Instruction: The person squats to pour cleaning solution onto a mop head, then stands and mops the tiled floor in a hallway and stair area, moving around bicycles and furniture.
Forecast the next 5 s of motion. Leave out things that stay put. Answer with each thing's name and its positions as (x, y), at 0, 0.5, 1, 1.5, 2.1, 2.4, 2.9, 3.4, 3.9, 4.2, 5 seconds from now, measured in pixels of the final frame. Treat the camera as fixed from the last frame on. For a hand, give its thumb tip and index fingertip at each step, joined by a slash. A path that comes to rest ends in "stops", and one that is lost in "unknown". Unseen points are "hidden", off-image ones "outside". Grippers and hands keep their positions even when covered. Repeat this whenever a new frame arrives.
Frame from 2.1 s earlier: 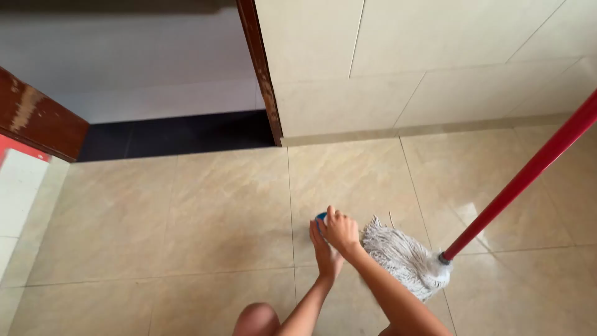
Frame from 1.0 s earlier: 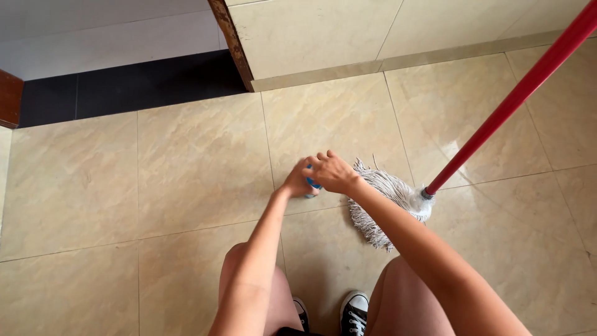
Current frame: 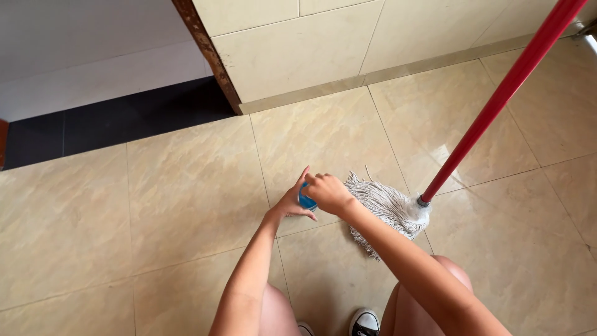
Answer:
clear bottle of blue cleaner: (307, 199) (317, 193) (308, 218) (317, 229) (277, 241) (278, 244) (292, 254) (293, 267) (289, 289) (304, 306) (288, 265)
white bottle cap: hidden hidden (340, 198) (406, 180) (488, 232) (479, 248) (468, 242) (449, 241) (419, 237) (414, 232) (420, 234)
left hand: (318, 221)/(309, 165) (325, 209)/(327, 175) (319, 229)/(327, 202) (325, 241)/(334, 211) (298, 251)/(313, 220) (303, 253)/(309, 227) (321, 259)/(322, 236) (327, 271)/(326, 248) (318, 301)/(319, 275) (332, 320)/(335, 290) (312, 276)/(312, 248)
right hand: (317, 194)/(310, 195) (318, 188)/(330, 178) (340, 204)/(334, 194) (410, 189)/(409, 172) (501, 244)/(493, 233) (493, 258)/(485, 248) (480, 252)/(474, 241) (458, 248)/(455, 234) (423, 239)/(421, 230) stops

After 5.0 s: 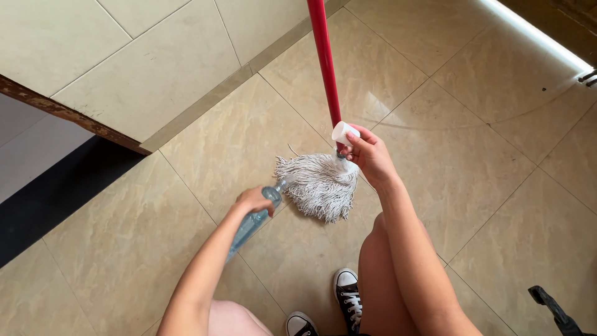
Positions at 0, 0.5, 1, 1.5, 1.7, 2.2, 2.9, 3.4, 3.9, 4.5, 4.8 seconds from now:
clear bottle of blue cleaner: (254, 219) (257, 218) (284, 248) (260, 238) (263, 227) (257, 230) (201, 271) (107, 330) hidden outside hidden
white bottle cap: (345, 133) (342, 134) (341, 135) (343, 140) (334, 147) (274, 204) (219, 234) (152, 276) (153, 52) outside outside
left hand: (277, 217)/(269, 193) (282, 211)/(272, 190) (308, 245)/(303, 219) (284, 230)/(278, 201) (284, 220)/(279, 188) (284, 215)/(273, 174) (260, 202)/(244, 160) (237, 192)/(234, 147) (215, 58)/outside outside (143, 31)/outside
right hand: (347, 133)/(344, 126) (346, 133)/(343, 126) (346, 133)/(342, 126) (345, 137)/(343, 129) (334, 149)/(337, 133) (286, 193)/(277, 174) (261, 186)/(257, 140) (248, 167)/(239, 152) (232, 13)/(247, 3) outside outside

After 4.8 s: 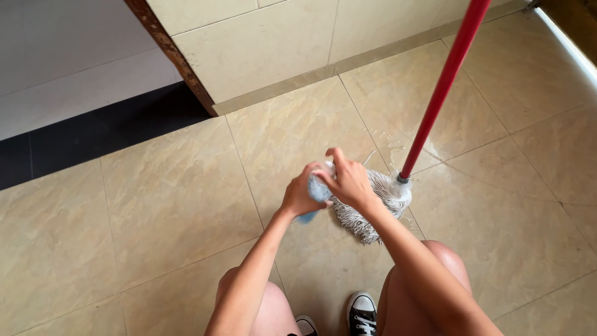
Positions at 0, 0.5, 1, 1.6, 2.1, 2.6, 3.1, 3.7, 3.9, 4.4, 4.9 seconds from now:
clear bottle of blue cleaner: (315, 192) (222, 231) (203, 270) (215, 280) outside stops
white bottle cap: (328, 168) (209, 203) (183, 246) (200, 257) outside stops
string mop with red handle: (425, 124) (425, 124) (425, 124) (425, 124) (464, 199) outside outside hidden hidden hidden hidden
left hand: (328, 204)/(318, 165) (233, 219)/(200, 212) (215, 249)/(173, 256) (240, 274)/(192, 285) (351, 232)/(334, 229) outside/(589, 185) outside unknown
right hand: (320, 173)/(328, 160) (313, 253)/(313, 226) (257, 273)/(253, 228) (301, 275)/(296, 237) (447, 113)/(464, 121) outside outside unknown

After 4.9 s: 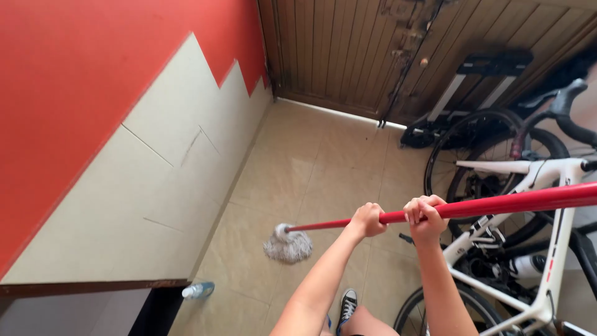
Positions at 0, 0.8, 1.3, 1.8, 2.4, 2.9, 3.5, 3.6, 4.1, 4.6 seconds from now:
string mop with red handle: (342, 223) (386, 248) (414, 237) (454, 248) (359, 185) (387, 209) (432, 287) (423, 286) (334, 210) (352, 202)
left hand: (381, 223)/(382, 227) (414, 261)/(417, 241) (441, 263)/(447, 266) (484, 282)/(489, 290) (365, 205)/(371, 209) (398, 230)/(404, 234) (457, 320)/(464, 324) (448, 320)/(454, 324) (348, 233)/(355, 235) (366, 226)/(368, 228)
right hand: (418, 201)/(424, 218) (501, 271)/(502, 285) (530, 300)/(533, 311) outside/(590, 334) (425, 207)/(419, 219) (487, 235)/(483, 253) outside outside (409, 240)/(406, 254) (428, 231)/(423, 249)

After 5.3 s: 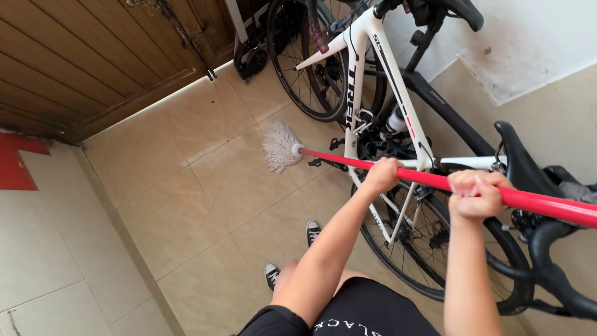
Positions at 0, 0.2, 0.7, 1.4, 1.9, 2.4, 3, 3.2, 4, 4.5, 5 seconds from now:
string mop with red handle: (354, 162) (359, 156) (241, 151) (150, 180) (216, 160) (292, 100) (219, 104) (181, 110) (229, 77) (310, 72) (276, 112)
left hand: (390, 173)/(399, 179) (392, 166)/(403, 171) (278, 152)/(287, 149) (192, 183)/(199, 184) (255, 157)/(264, 153) (330, 107)/(333, 108) (256, 115)/(263, 118) (223, 121)/(229, 119) (265, 97)/(268, 95) (342, 90)/(350, 87) (308, 116)/(318, 118)
right hand: (475, 181)/(473, 193) (482, 167)/(481, 179) (324, 140)/(328, 146) (180, 171)/(195, 183) (267, 116)/(275, 126) (368, 76)/(372, 79) (276, 95)/(279, 100) (221, 92)/(224, 98) (272, 54)/(278, 67) (382, 48)/(385, 59) (346, 90)/(350, 97)

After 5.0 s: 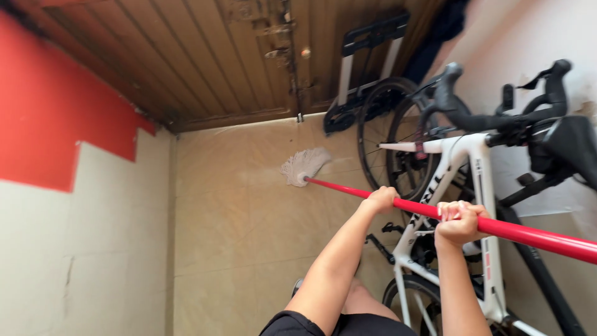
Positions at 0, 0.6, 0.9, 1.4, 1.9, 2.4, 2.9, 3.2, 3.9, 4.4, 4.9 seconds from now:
string mop with red handle: (357, 192) (253, 254) (287, 250) (424, 221) (425, 234) (292, 268) (245, 319) (316, 308) (433, 320) (318, 327) outside
left hand: (387, 202)/(397, 206) (286, 253)/(294, 252) (318, 247)/(326, 244) (444, 240)/(454, 243) (450, 253)/(457, 253) (327, 266)/(335, 267) (281, 304)/(288, 301) (344, 306)/(349, 310) outside (346, 330)/(352, 335) outside
right hand: (458, 209)/(462, 218) (325, 250)/(331, 262) (375, 246)/(380, 256) (552, 281)/(553, 295) (561, 285)/(557, 301) (382, 291)/(386, 305) (324, 328)/outside outside outside outside outside

